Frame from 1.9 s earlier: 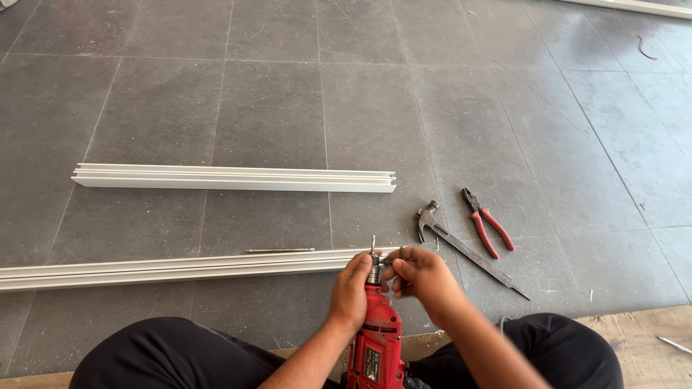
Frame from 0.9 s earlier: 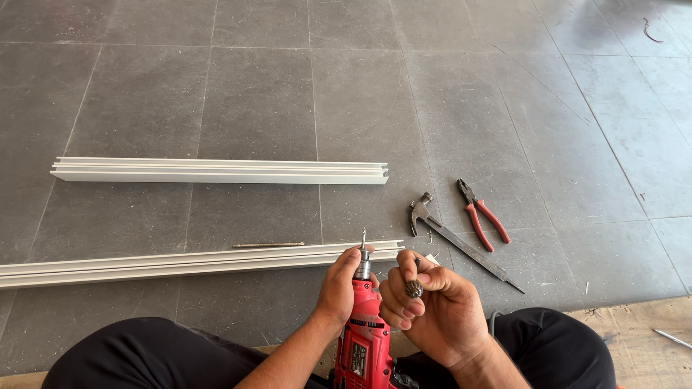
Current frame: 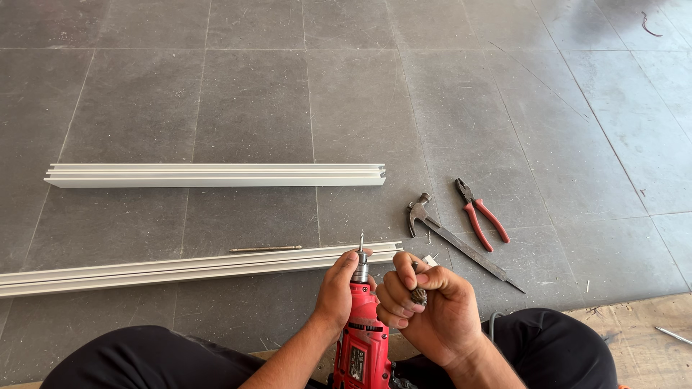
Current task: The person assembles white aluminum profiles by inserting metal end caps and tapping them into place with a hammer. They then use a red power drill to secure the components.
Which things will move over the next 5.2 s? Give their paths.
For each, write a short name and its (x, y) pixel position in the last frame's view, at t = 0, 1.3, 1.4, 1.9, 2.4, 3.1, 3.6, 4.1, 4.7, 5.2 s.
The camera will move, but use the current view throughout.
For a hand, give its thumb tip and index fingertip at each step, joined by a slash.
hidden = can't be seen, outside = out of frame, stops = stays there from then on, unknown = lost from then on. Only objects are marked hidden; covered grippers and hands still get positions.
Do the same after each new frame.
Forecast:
red power drill: (363, 339) (361, 335) (361, 335) (362, 337) (367, 346) (364, 345) (362, 357) (368, 341) stops
metal chuck key: (418, 292) (399, 267) (394, 275) (372, 261) (364, 254) (368, 264) (364, 262) (370, 260) (377, 259) (359, 262)
left hand: (351, 254)/(372, 253) (349, 254)/(362, 258) (350, 254)/(360, 262) (350, 254)/(357, 264) (348, 257)/(366, 269) (338, 265)/(360, 265) (337, 265)/(355, 273) (351, 260)/(361, 269) (343, 257)/(367, 264) (345, 257)/(367, 267)
right hand: (418, 275)/(420, 286) (401, 241)/(392, 255) (389, 250)/(380, 253) (369, 255)/(366, 252) (350, 257)/(362, 237) (349, 265)/(329, 259) (350, 259)/(345, 253) (361, 243)/(369, 254) (368, 252)/(362, 239) (351, 276)/(342, 227)

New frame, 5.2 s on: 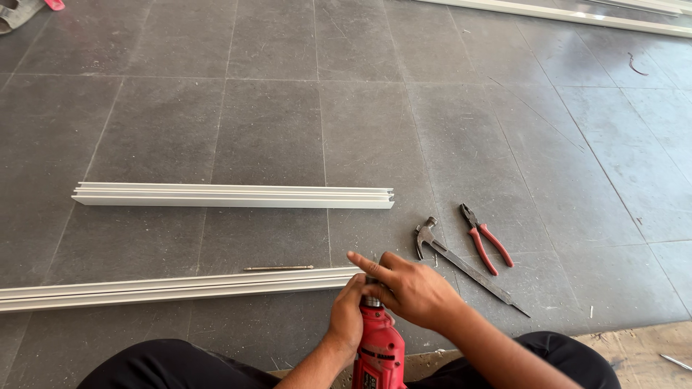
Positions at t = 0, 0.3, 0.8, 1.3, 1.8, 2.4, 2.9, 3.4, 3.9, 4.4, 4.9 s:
red power drill: (378, 357) (381, 360) (377, 360) (374, 362) (363, 367) (379, 353) (378, 355) (379, 356) (388, 365) stops
metal chuck key: (373, 281) (377, 280) hidden hidden hidden (391, 282) (387, 281) (380, 283) (385, 282) (381, 280) (371, 281)
left hand: (358, 276)/(380, 286) (359, 277)/(386, 289) (353, 291)/(374, 295) (343, 294)/(361, 289) (341, 287)/(365, 290) (356, 274)/(379, 283) (358, 275)/(379, 285) (358, 275)/(378, 285) (371, 276)/(395, 290) (366, 277)/(392, 284) (355, 283)/(379, 289)
right hand: (366, 294)/(356, 247) (358, 308)/(339, 243) (358, 296)/(337, 300) (358, 291)/(337, 297) (358, 284)/(341, 277) (384, 274)/(386, 281) (382, 286)/(376, 274) (384, 284)/(367, 278) (376, 311)/(356, 237) (378, 301)/(369, 241) (363, 290)/(352, 286)

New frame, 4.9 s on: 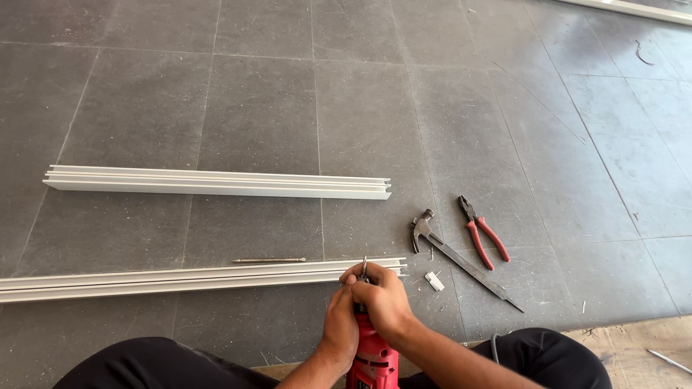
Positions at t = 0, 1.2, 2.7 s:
metal chuck key: (364, 279) (420, 307) (385, 277)
left hand: (348, 280)/(372, 286) (355, 272)/(377, 275) (363, 271)/(381, 274)
right hand: (356, 288)/(345, 283) (407, 303)/(400, 287) (383, 290)/(384, 268)

